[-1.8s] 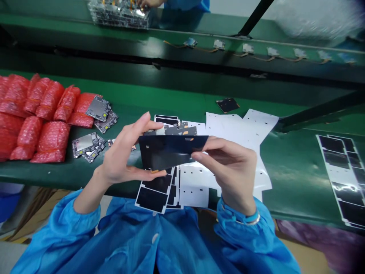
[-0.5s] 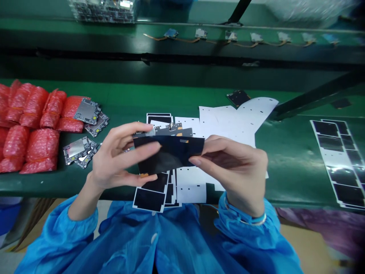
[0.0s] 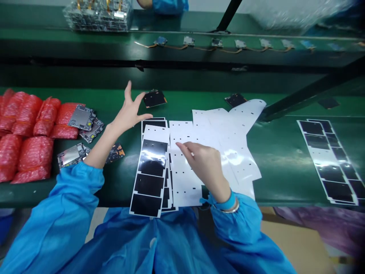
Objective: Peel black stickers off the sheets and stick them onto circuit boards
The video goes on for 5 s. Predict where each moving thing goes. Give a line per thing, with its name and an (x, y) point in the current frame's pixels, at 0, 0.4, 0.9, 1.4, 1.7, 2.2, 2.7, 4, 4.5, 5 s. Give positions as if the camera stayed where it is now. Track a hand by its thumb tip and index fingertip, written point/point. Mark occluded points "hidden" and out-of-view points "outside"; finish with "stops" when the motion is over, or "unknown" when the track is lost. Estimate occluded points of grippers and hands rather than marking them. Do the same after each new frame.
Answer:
circuit board: (115, 153) (115, 153) (115, 153) (115, 153) (115, 153) (115, 153) (122, 159) hidden hidden (155, 111)
black sticker: (155, 148) (155, 148) (153, 153) (155, 153) (153, 151) (148, 157) (157, 149) (138, 174) (129, 177) (155, 112)
black sticker: (149, 185) (149, 185) (151, 193) (157, 197) (160, 188) (161, 181) stops
black sticker: (146, 205) (146, 205) (148, 209) (152, 209) (157, 208) (165, 201) stops
white sticker backing sheet: (152, 167) (151, 167) (151, 171) (157, 175) (160, 172) (155, 168) stops
left hand: (156, 123)/(149, 108) (149, 156)/(139, 150) (147, 171)/(146, 170) (149, 170)/(147, 165) (149, 165)/(150, 160) (149, 172)/(151, 160) (125, 168)/(119, 152) (140, 196)/(101, 144) (140, 189)/(119, 154) (152, 130)/(153, 114)
right hand: (178, 145)/(186, 156) (164, 149)/(168, 131) (149, 167)/(144, 162) (166, 159)/(162, 163) (159, 160)/(154, 161) (160, 154)/(162, 156) (173, 150)/(177, 152) (170, 169)/(176, 170) (172, 169)/(179, 172) (185, 147)/(187, 153)

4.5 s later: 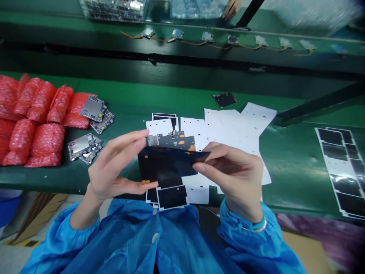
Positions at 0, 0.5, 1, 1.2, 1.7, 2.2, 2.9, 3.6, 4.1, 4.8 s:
circuit board: hidden (175, 103) (178, 93) stops
circuit board: (93, 107) (93, 107) (93, 107) (93, 107) (93, 107) (93, 107) (93, 107) (91, 106) (127, 138) (163, 152)
black sticker: hidden (176, 104) (178, 93) stops
black sticker: (166, 160) (166, 160) (169, 156) (175, 153) (167, 151) (166, 154) (156, 152) (186, 146) (188, 145) (169, 162)
black sticker: (169, 177) (169, 177) (173, 175) (176, 175) (167, 174) (168, 175) (163, 170) stops
black sticker: (172, 197) (172, 197) (177, 194) (177, 191) (164, 190) stops
white sticker backing sheet: (160, 128) (160, 128) (170, 157) (176, 157) (166, 155) (165, 155) (163, 158) stops
left hand: (154, 181)/(144, 143) (165, 124)/(167, 108) (145, 146)/(143, 144) (158, 166)/(156, 159) (162, 166)/(162, 169) (164, 168)/(165, 171) (159, 168)/(161, 160) (96, 113)/(90, 112) (129, 146)/(120, 131) (160, 186)/(139, 133)
right hand: (190, 164)/(199, 167) (199, 144)/(198, 151) (171, 157)/(185, 157) (181, 152)/(192, 154) (167, 162)/(165, 164) (170, 163)/(167, 166) (173, 152)/(172, 148) (199, 151)/(200, 153) (197, 149)/(202, 151) (185, 166)/(195, 165)

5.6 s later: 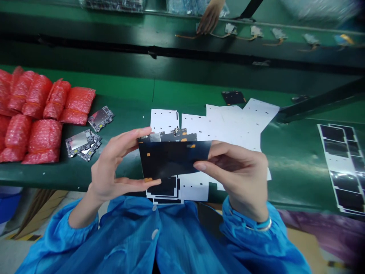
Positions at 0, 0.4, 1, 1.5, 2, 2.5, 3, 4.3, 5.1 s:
circuit board: (168, 149) (173, 107) (175, 88) stops
circuit board: (101, 118) (101, 118) (101, 118) (101, 118) (101, 118) (101, 118) (101, 118) (137, 136) (171, 151)
black sticker: (173, 158) (174, 156) (175, 88) stops
black sticker: (163, 166) (163, 166) (163, 166) (162, 162) (161, 159) (182, 146) (153, 158) (184, 155) (175, 165)
black sticker: (163, 188) (163, 188) (163, 188) (163, 177) (164, 181) (161, 176) stops
white sticker backing sheet: (164, 122) (164, 122) (164, 122) (166, 147) (166, 149) (164, 145) (158, 141) stops
right hand: (190, 165)/(201, 165) (189, 161)/(199, 165) (180, 155)/(183, 152) (162, 174)/(160, 148) (166, 169)/(160, 169) (192, 145)/(190, 146) (172, 157)/(172, 150) (195, 150)/(203, 153) (197, 160)/(205, 161)

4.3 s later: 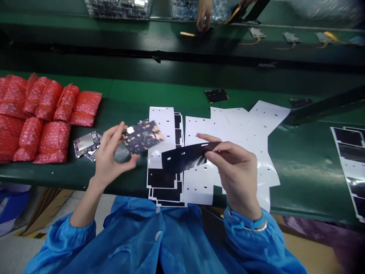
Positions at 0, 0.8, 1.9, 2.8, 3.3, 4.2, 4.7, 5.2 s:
circuit board: (142, 137) (175, 154) hidden (186, 153) (214, 98) stops
black sticker: (188, 157) (179, 166) (189, 167) (190, 156) (214, 98) stops
black sticker: (161, 178) (161, 178) (161, 178) (161, 178) (161, 178) (164, 165) (166, 168) (169, 167)
white sticker backing sheet: (162, 145) (162, 145) (162, 145) (162, 145) (162, 145) (169, 146) stops
left hand: (137, 153)/(124, 123) (163, 191)/(147, 131) (167, 187)/(155, 128) (162, 175)/(179, 168) (168, 118)/(165, 100) (160, 176)/(160, 181) (161, 177)/(158, 186) (164, 179)/(164, 185)
right hand: (199, 152)/(207, 155) (201, 161)/(209, 163) (207, 167)/(219, 172) (208, 158)/(205, 164) (161, 181)/(159, 155) (168, 177)/(162, 177) (176, 170)/(173, 176) (170, 176)/(165, 180)

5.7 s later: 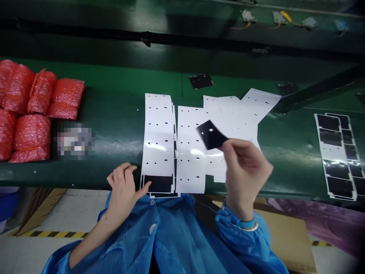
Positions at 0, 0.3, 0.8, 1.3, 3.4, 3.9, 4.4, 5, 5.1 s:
circuit board: (71, 139) (71, 139) (70, 140) (96, 131) hidden (178, 151) (204, 73) stops
circuit board: (82, 144) (82, 144) (81, 143) (113, 158) stops
black sticker: (212, 135) (149, 154) (159, 150) (172, 141) (180, 156) (177, 153) (204, 73) stops
white sticker backing sheet: (158, 142) (158, 142) (158, 142) (158, 142) (158, 142) (158, 142) (180, 138) (198, 144) (205, 138)
left hand: (147, 177)/(139, 171) (152, 178)/(154, 159) (93, 149)/(81, 135) (96, 137)/(88, 128) (163, 183)/(137, 114) (160, 167)/(166, 157) (151, 142)/(154, 128) (153, 172)/(162, 156) (154, 177)/(164, 161)
right hand: (213, 147)/(210, 147) (166, 164)/(162, 153) (176, 154)/(175, 157) (187, 151)/(189, 151) (200, 162)/(211, 166) (198, 146)/(197, 151) (166, 174)/(164, 147) (192, 168)/(191, 147) (194, 170)/(196, 146)

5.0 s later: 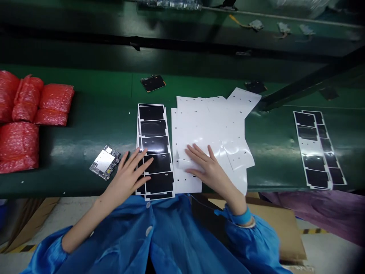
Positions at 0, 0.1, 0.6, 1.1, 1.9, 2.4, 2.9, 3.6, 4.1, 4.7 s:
circuit board: (106, 162) (106, 162) (106, 162) (106, 162) (106, 162) (106, 162) (105, 163) (85, 139) (105, 140) (126, 153)
black sticker: (152, 113) (152, 113) (158, 117) (169, 110) (159, 128) (136, 135) (130, 150) (151, 139) (155, 147) (145, 161)
white sticker backing sheet: (188, 145) (195, 139) (186, 121) stops
sheet of black stickers: (155, 148) (155, 148) (158, 155) (158, 152) (156, 169) (141, 163) (133, 167) stops
left hand: (146, 175)/(154, 158) (148, 179)/(156, 163) (145, 182)/(153, 169) (152, 127)/(148, 126) (158, 144)/(159, 141) (146, 151)/(146, 137) (118, 171)/(109, 156) (104, 149)/(70, 139) (103, 154)/(81, 129) (142, 180)/(98, 118)
right hand: (185, 169)/(182, 148) (187, 171)/(187, 146) (161, 127)/(171, 129) (172, 127)/(181, 119) (168, 134)/(163, 141) (157, 141)/(148, 140) (154, 146)/(155, 149) (170, 140)/(173, 138) (174, 143)/(180, 145) (175, 154)/(182, 152)

